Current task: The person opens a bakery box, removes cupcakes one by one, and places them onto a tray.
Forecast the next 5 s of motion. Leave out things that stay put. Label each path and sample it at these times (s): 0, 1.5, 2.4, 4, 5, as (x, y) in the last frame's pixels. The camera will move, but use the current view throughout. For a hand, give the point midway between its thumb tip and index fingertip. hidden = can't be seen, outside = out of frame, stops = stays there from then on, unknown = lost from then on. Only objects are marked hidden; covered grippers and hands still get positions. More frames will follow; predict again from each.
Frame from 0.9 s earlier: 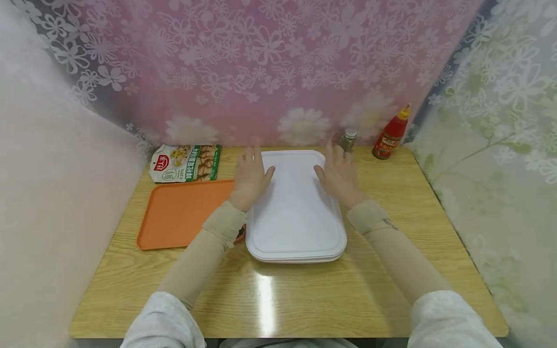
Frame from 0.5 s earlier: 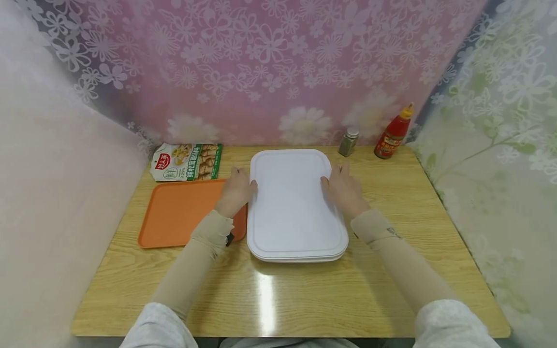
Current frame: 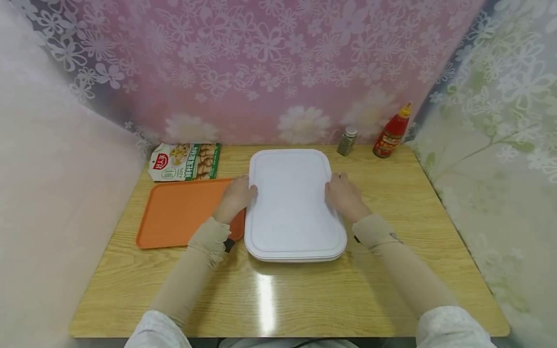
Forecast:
white plastic box lid: (292, 202) (370, 187) (400, 197) (393, 212) (394, 210)
left hand: (258, 180) (330, 170) (357, 175) unknown
right hand: (337, 182) (416, 171) (448, 179) (433, 196) (398, 176)

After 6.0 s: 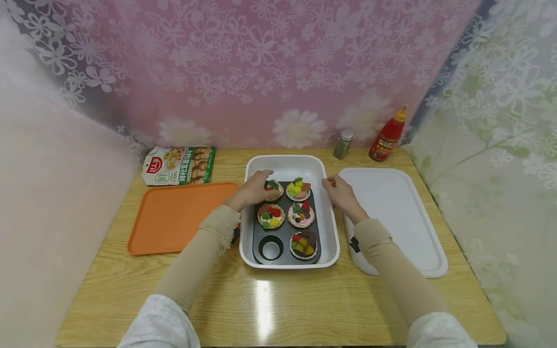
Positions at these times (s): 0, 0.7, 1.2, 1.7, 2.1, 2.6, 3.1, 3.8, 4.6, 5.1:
cream cupcake with red fruit and green leaves: (273, 190) (274, 190) (273, 190) (272, 185) (256, 172) (214, 172) (176, 184) (166, 190) stops
left hand: (283, 181) (282, 189) (281, 191) (281, 185) (267, 172) (224, 170) (189, 182) (177, 187) (183, 163) (249, 171)

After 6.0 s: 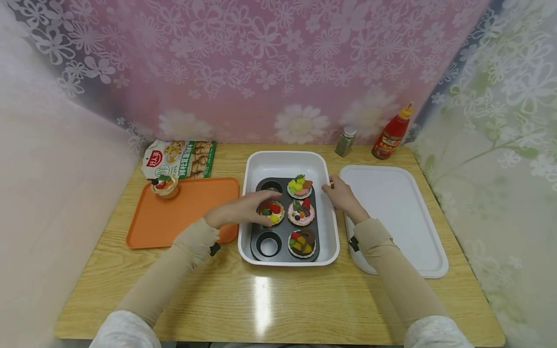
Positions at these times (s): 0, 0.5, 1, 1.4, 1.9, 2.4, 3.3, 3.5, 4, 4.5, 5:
tan cupcake with red, yellow and green toppings: (272, 213) (272, 213) (272, 213) (272, 212) (273, 209) (263, 191) (202, 175) (198, 179) (194, 181) stops
left hand: (283, 209) (284, 214) (283, 214) (283, 213) (283, 210) (274, 193) (216, 175) (211, 178) (206, 179) (206, 181) (213, 168)

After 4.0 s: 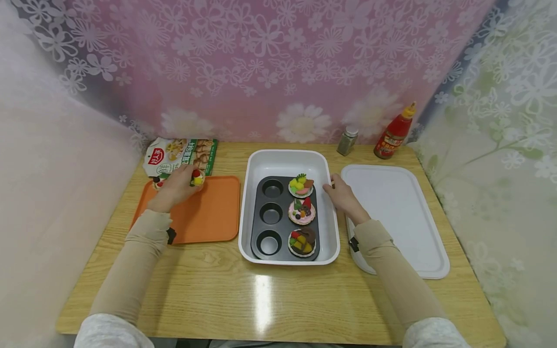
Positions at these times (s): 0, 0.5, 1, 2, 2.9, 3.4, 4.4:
white cupcake with yellow pineapple topping: (301, 186) (301, 186) (301, 186) (301, 186) (304, 185) (304, 186) (298, 172)
left hand: (207, 178) (207, 179) (214, 167) (307, 162) (314, 183) (313, 187) (306, 173)

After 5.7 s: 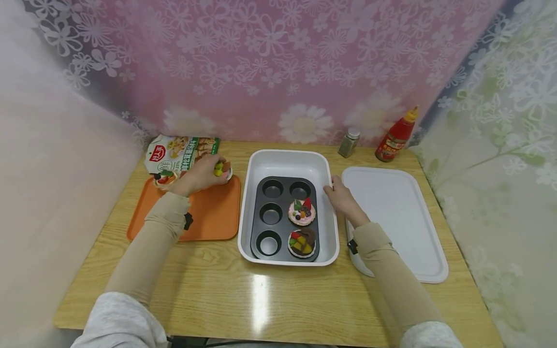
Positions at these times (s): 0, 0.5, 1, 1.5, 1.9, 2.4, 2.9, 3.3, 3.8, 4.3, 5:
pink frosted berry cupcake: (302, 212) (302, 212) (302, 212) (302, 212) (302, 212) (302, 212) (303, 212) (304, 213) (305, 213) (306, 208) (294, 190)
left hand: (235, 169) (234, 173) (243, 167) (284, 167) (307, 186) (316, 205) (315, 213) (314, 217) (315, 215) (317, 209) (304, 189)

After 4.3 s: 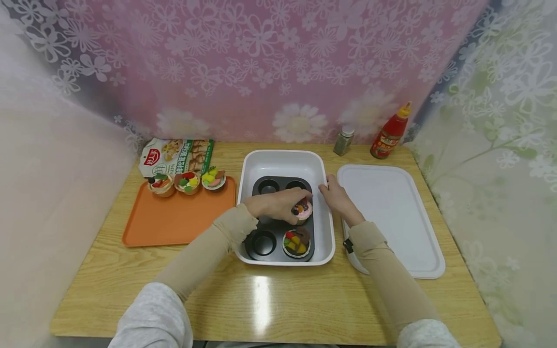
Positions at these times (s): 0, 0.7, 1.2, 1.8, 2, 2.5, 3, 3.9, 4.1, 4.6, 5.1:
pink frosted berry cupcake: (300, 208) (288, 190) (253, 179) (203, 188) (187, 195) (170, 204) stops
left hand: (311, 208) (298, 188) (265, 177) (218, 188) (203, 196) (186, 204) (185, 206) (210, 167) (236, 166) (286, 188) (308, 221)

